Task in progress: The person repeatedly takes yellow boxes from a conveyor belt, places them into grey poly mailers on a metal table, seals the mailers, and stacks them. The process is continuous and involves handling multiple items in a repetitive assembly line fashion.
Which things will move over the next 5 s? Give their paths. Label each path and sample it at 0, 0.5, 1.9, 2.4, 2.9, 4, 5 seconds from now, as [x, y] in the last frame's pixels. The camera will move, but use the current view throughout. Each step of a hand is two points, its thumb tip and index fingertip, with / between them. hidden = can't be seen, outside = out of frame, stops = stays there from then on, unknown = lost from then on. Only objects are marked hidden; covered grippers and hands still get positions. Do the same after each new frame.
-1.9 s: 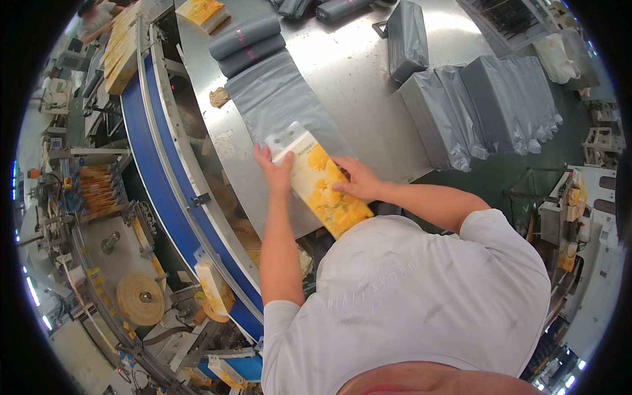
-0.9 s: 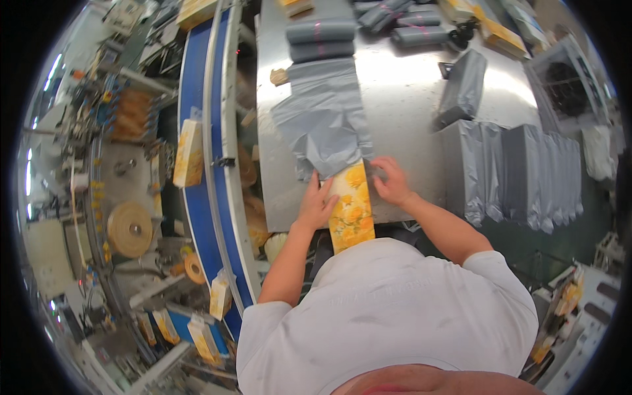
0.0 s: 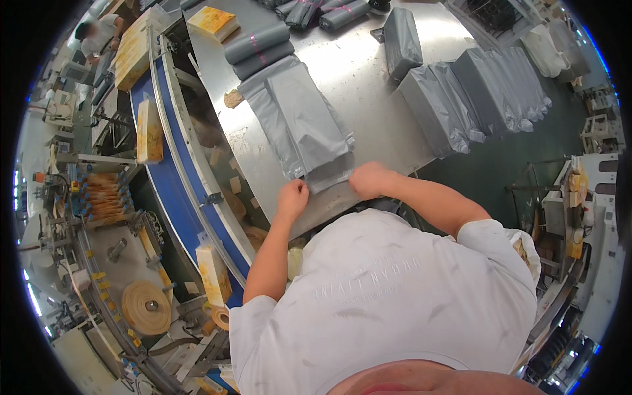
yellow flowered box: hidden hidden hidden hidden [226, 306] [333, 168] [344, 167]
grey poly mailer: [304, 123] [307, 122] [302, 111] [446, 80] [468, 95] stops
grey poly mailer: hidden hidden hidden [295, 115] [295, 115] [295, 115] [303, 99]
left hand: [306, 185]/[303, 185] [312, 188]/[313, 187] [308, 148]/[298, 143] [363, 190]/[365, 175] [265, 229]/[258, 222] [314, 164]/[301, 152] [332, 151]/[313, 131]
right hand: [357, 189]/[360, 187] [316, 190]/[316, 186] [331, 136]/[338, 127] [477, 122]/[483, 105] [384, 161]/[379, 150] [336, 165]/[339, 139] [351, 151]/[333, 126]

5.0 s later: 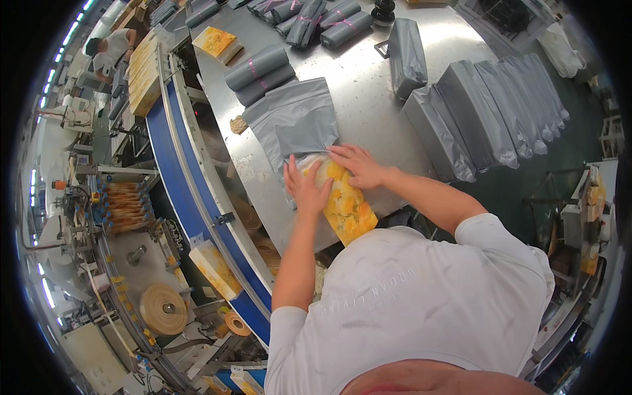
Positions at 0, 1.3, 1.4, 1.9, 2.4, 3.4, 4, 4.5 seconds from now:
yellow flowered box: [341, 200] [345, 238] hidden hidden hidden hidden hidden hidden
grey poly mailer: [301, 128] [327, 182] [312, 160] [309, 154] [310, 161] [300, 136] [460, 121] [455, 126]
left hand: [332, 180]/[312, 161] [323, 236]/[322, 235] [313, 225]/[313, 226] [315, 222]/[315, 221] [315, 224]/[317, 217] [297, 178]/[288, 175] [338, 223]/[339, 211] [258, 268]/[250, 263]
right hand: [351, 180]/[332, 155] [375, 216]/[374, 217] [367, 204]/[368, 204] [322, 226]/[322, 222] [422, 235]/[416, 227] [332, 163]/[340, 147] [473, 170]/[484, 153] [362, 210]/[354, 200]

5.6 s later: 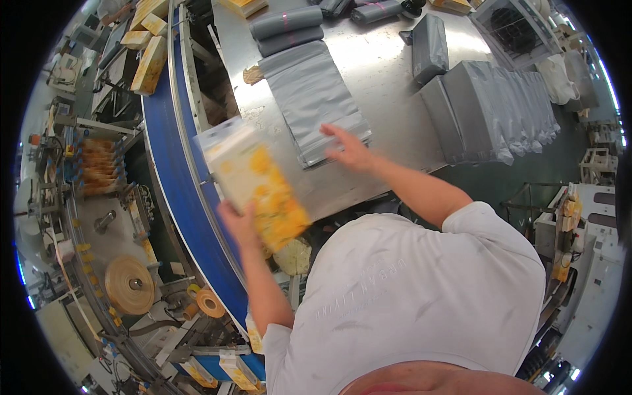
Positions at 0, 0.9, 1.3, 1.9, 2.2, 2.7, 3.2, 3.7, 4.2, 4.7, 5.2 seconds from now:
yellow flowered box: [257, 188] [364, 168] [358, 170] hidden hidden hidden hidden hidden hidden hidden hidden
grey poly mailer: [314, 104] [323, 88] [306, 102] [337, 148] [326, 114] [328, 116] [325, 111] [318, 104] [379, 105] [434, 117] [436, 120]
left hand: [252, 203]/[234, 198] [330, 147]/[315, 125] [316, 159]/[304, 150] [326, 200]/[324, 200] [319, 188]/[315, 190] [321, 194]/[319, 191] [318, 178]/[322, 173] [299, 146]/[299, 153] [380, 175]/[380, 151] [308, 203]/[305, 197] [251, 303]/[236, 305]
right hand: [328, 154]/[327, 122] [360, 144]/[343, 123] [359, 136]/[358, 128] [379, 190]/[380, 190] [352, 185]/[354, 183] [379, 207]/[381, 204] [378, 161]/[369, 154] [354, 132]/[354, 132] [411, 131]/[408, 125] [416, 155]/[421, 135] [382, 173]/[378, 151]

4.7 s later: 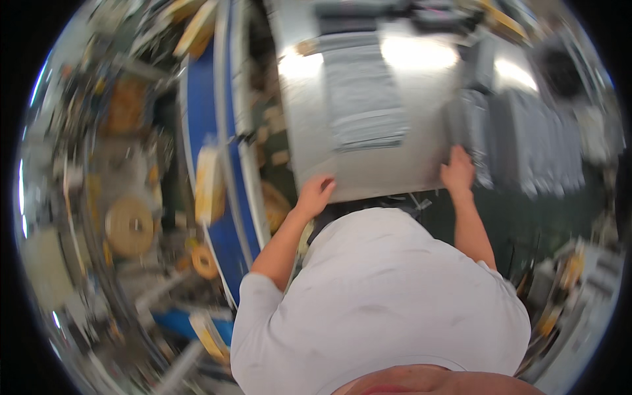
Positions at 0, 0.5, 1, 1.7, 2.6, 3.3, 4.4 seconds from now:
yellow flowered box: hidden [238, 275] [210, 208] [372, 162] [379, 159] [374, 192] hidden
grey poly mailer: [361, 94] [361, 94] [361, 94] [361, 94] [363, 86] [377, 132] [379, 116]
left hand: [331, 185]/[330, 178] [247, 272]/[231, 271] [208, 209]/[191, 210] [353, 119]/[329, 101] [370, 155]/[363, 133] [351, 191]/[348, 190] [359, 180]/[359, 174]
right hand: [445, 165]/[454, 147] [408, 174]/[409, 152] [401, 170]/[403, 154] [392, 143]/[387, 124] [392, 124]/[392, 122] [403, 189]/[401, 187] [450, 246]/[450, 242]

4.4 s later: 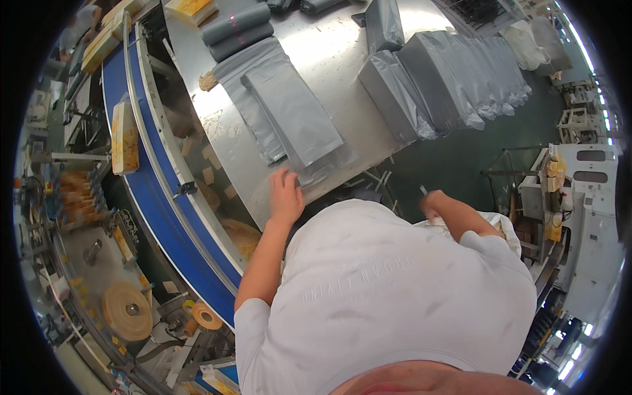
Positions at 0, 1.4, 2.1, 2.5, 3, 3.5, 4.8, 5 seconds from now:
yellow flowered box: hidden hidden [267, 364] [250, 341] [205, 308] [288, 156] [318, 153] [319, 169]
grey poly mailer: [294, 117] [370, 66] [412, 85] stops
grey poly mailer: hidden [267, 96] [267, 96] [267, 96] [267, 96] [267, 96] [265, 89] [287, 104]
left hand: [300, 185]/[297, 180] [349, 165]/[351, 142] [221, 276]/[214, 277] [264, 323]/[248, 327] [213, 300]/[193, 303] [266, 146]/[236, 134] [270, 139]/[261, 136] [287, 173]/[281, 171]
right hand: [421, 208]/[418, 204] [408, 105]/[413, 85] [328, 173]/[316, 162] [331, 164]/[321, 158] [334, 168]/[326, 160] [305, 157]/[301, 128] [314, 122]/[316, 120] [333, 155]/[336, 154]

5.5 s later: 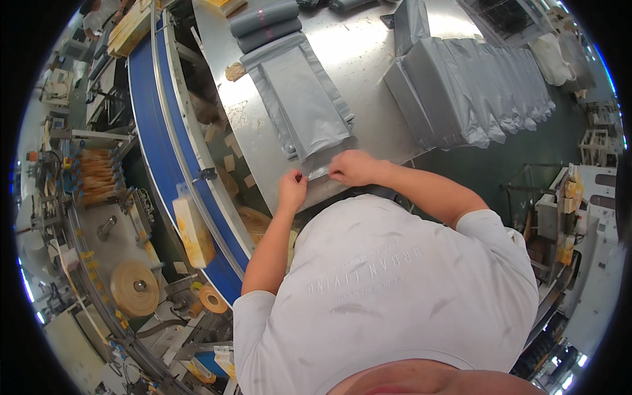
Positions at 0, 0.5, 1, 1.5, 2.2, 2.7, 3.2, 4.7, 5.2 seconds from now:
yellow flowered box: hidden hidden hidden hidden hidden [215, 285] [187, 244] [346, 154] [347, 175]
grey poly mailer: [304, 107] [309, 107] [300, 102] [297, 99] [395, 98] [400, 108] stops
grey poly mailer: hidden hidden hidden hidden [298, 95] [298, 95] [298, 95] [295, 93] [322, 115]
left hand: [305, 177]/[303, 176] [311, 184]/[309, 175] [304, 173]/[307, 166] [287, 141]/[285, 149] [348, 179]/[348, 164] [235, 231]/[227, 225] [192, 240]/[170, 238] [326, 151]/[308, 133] [312, 175]/[310, 173]
right hand: [336, 176]/[336, 173] [375, 197]/[376, 194] [361, 147]/[344, 144] [335, 121]/[339, 122] [404, 141]/[411, 119] [368, 151]/[368, 128] [362, 152]/[364, 128] [349, 112]/[344, 101] [363, 162]/[365, 161]

